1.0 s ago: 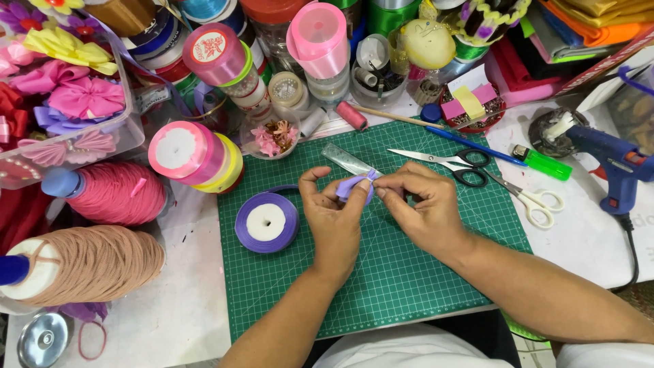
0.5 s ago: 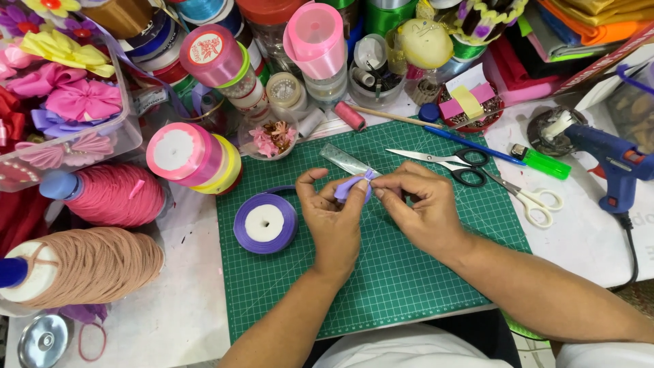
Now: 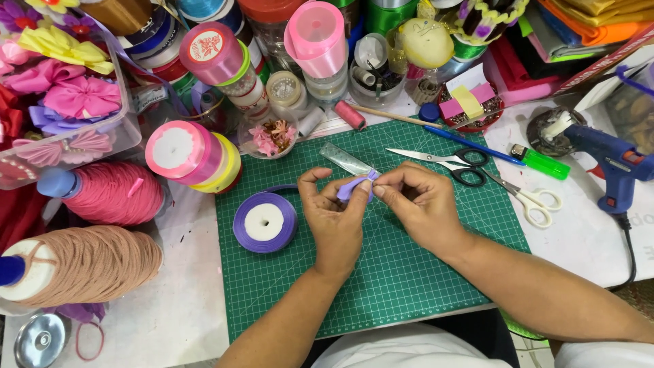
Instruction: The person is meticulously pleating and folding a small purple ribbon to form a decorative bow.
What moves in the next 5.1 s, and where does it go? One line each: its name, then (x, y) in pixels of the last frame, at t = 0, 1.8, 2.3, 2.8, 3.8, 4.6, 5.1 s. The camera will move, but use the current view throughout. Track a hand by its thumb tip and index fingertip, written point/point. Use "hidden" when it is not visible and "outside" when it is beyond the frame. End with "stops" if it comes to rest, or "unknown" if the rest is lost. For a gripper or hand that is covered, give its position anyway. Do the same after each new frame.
small folded purple ribbon bow: (356, 185) (338, 174) (312, 163) (319, 163) (344, 178) (345, 183) (347, 184)
left hand: (369, 182)/(330, 171) (344, 173)/(325, 159) (322, 162)/(300, 147) (332, 164)/(293, 142) (356, 178)/(308, 146) (356, 180)/(306, 152) (358, 180)/(308, 156)

